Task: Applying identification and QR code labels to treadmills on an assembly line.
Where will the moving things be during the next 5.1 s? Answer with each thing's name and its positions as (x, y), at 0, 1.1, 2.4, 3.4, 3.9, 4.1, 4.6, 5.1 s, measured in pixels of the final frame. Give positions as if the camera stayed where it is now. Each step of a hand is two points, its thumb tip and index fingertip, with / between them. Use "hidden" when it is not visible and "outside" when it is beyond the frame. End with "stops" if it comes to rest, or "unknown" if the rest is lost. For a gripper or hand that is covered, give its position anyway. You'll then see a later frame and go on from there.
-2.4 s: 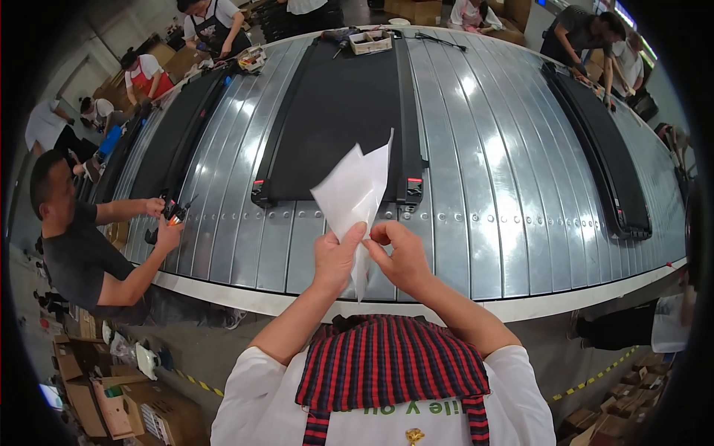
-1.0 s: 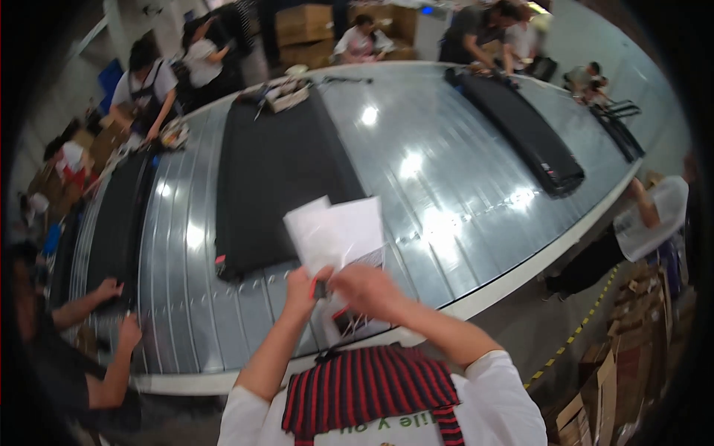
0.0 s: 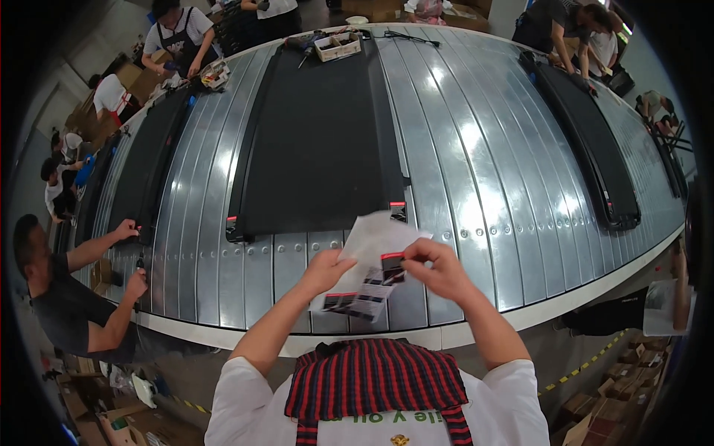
bunch of white label backing sheets: (366, 265) (359, 243) (369, 243) (309, 280) (271, 303) (229, 270) (212, 259) (207, 249)
red and black warning label: (393, 266) (396, 187) stops
left hand: (354, 261)/(353, 261) (366, 227)/(369, 227) (386, 223)/(387, 222) (309, 288)/(316, 277) (238, 290)/(243, 285) (214, 277)/(221, 267) (190, 267)/(204, 257) (198, 277)/(213, 261)
right hand: (405, 265)/(407, 263) (403, 188)/(405, 191) (403, 189)/(409, 188) (237, 283)/(207, 258) (110, 411)/(104, 399) (134, 415)/(115, 399) (247, 290)/(258, 269) (234, 281)/(229, 268)

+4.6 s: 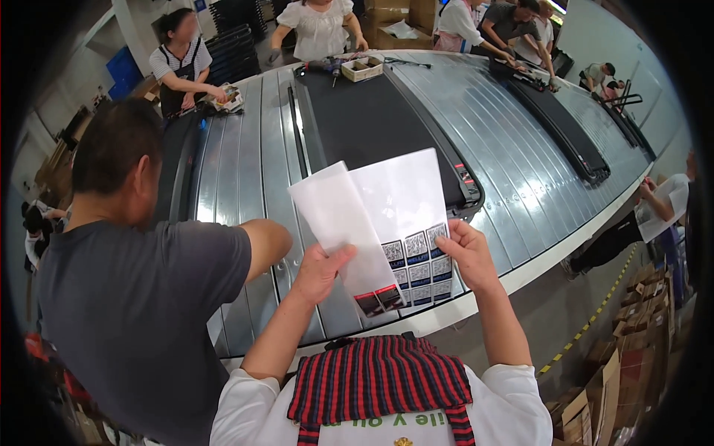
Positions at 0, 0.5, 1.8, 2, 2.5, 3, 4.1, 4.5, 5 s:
bunch of white label backing sheets: (379, 229) (381, 216) (322, 247) (305, 235) (331, 236) (350, 245) (309, 272) (309, 264) (308, 260)
QR code label: hidden hidden hidden hidden (317, 262) (342, 277) (333, 211) stops
left hand: (348, 246)/(353, 236) (375, 247)/(380, 232) (319, 253)/(324, 241) (298, 251)/(303, 240) (325, 256)/(325, 249) (356, 266)/(353, 256) (308, 261)/(312, 258) (310, 250)/(313, 250) (309, 247)/(311, 247)
right hand: (440, 240)/(438, 223) (415, 241)/(420, 224) (348, 253)/(350, 248) (353, 242)/(351, 245) (318, 276)/(315, 266) (349, 270)/(346, 264) (336, 205)/(338, 207) stops

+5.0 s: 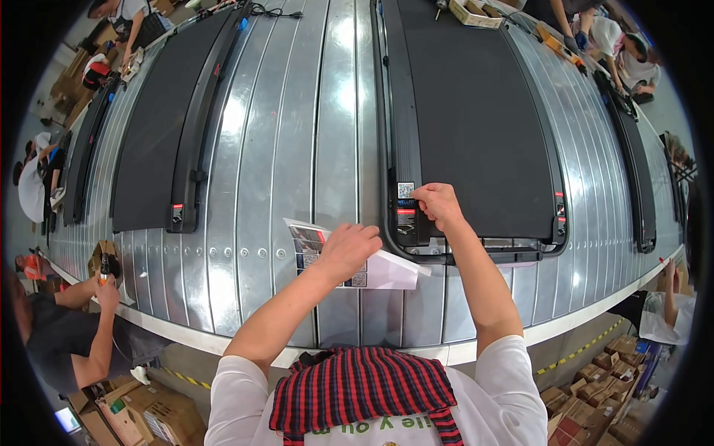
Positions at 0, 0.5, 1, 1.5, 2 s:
bunch of white label backing sheets: (361, 268) (372, 254) (367, 252) (343, 338) (325, 368)
QR code label: (406, 193) (406, 195) (401, 188) (381, 228) (307, 361)
left hand: (368, 249)/(370, 250) (383, 234)/(386, 233) (386, 226)/(388, 225) (337, 331)/(340, 327) (309, 368)/(313, 363)
right hand: (414, 194)/(416, 197) (415, 196)/(415, 199) (410, 192)/(414, 182) (405, 199)/(402, 187) (421, 374)/(354, 306)

